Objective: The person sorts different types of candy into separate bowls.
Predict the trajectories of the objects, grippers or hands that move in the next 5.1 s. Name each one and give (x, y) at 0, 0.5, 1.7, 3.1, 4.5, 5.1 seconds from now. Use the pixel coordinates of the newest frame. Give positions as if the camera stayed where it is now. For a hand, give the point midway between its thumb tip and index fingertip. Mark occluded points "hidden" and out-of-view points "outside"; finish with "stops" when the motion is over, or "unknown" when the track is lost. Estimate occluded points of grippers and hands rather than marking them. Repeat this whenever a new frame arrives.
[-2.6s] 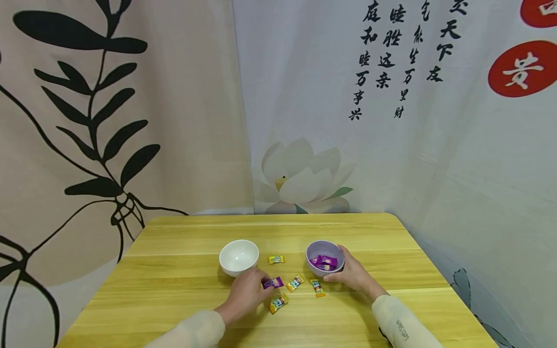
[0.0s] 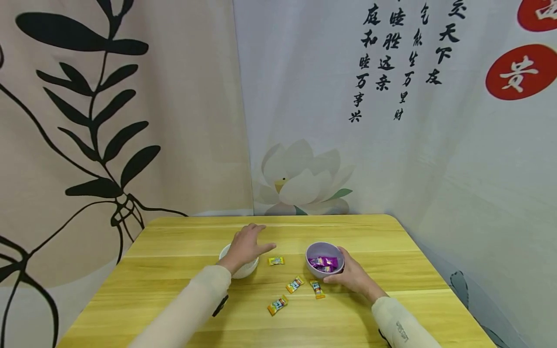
orange-yellow wrapped candy: (278, 305) (278, 305) (278, 305) (278, 305) (277, 305) (273, 295)
left hand: (266, 235) (231, 247) (231, 258) stops
right hand: (324, 262) (325, 262) (327, 261) (279, 274) (271, 306) (266, 296)

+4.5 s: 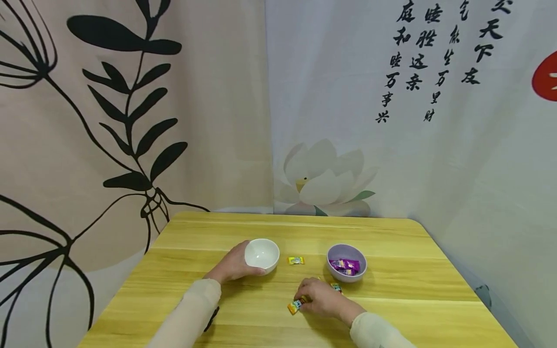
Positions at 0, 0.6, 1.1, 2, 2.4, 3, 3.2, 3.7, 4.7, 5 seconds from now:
orange-yellow wrapped candy: (297, 304) (293, 293) (286, 263) (259, 254) (263, 260) stops
right hand: (291, 304) (287, 294) (278, 266) (256, 247) (267, 246) (290, 258) (302, 261) (322, 284) (338, 296) (337, 294)

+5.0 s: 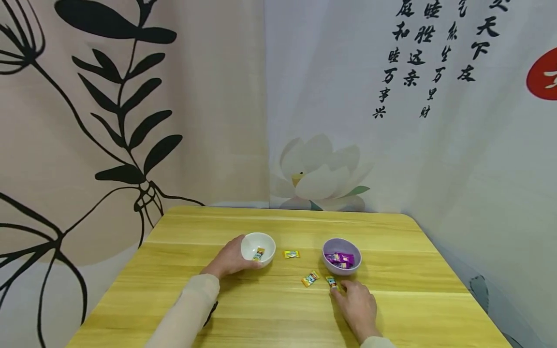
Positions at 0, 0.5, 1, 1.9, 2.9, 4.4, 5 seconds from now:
orange-yellow wrapped candy: (332, 283) (332, 284) (324, 284) (289, 262) (256, 254) (251, 257) (251, 257)
right hand: (331, 287) (329, 288) (322, 288) (285, 265) (261, 238) (295, 266) (306, 275)

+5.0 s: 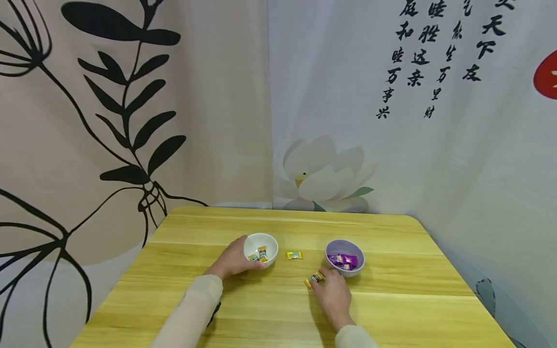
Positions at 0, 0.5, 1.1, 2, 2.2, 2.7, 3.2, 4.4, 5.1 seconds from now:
orange-yellow wrapped candy: (313, 280) (312, 280) (310, 280) (307, 280) (305, 280) (302, 278) (289, 258) (262, 253) (262, 253)
right hand: (309, 276) (303, 277) (303, 281) (307, 285) (306, 285) (298, 282) (285, 261) (285, 243) (288, 253)

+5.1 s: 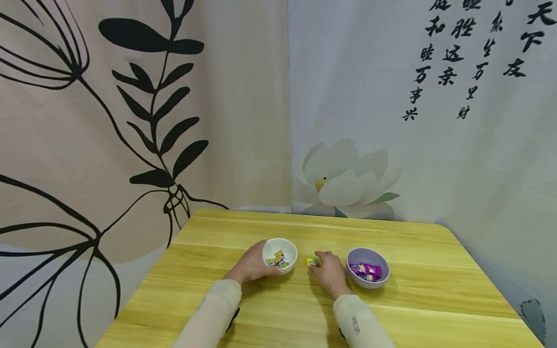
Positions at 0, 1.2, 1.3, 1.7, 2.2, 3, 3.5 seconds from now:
yellow wrapped candy: (313, 262) (311, 267) (311, 267) (310, 267) (310, 258) (299, 250) (289, 246)
right hand: (307, 259) (307, 270) (308, 271) (306, 269) (306, 260) (295, 252) (284, 248)

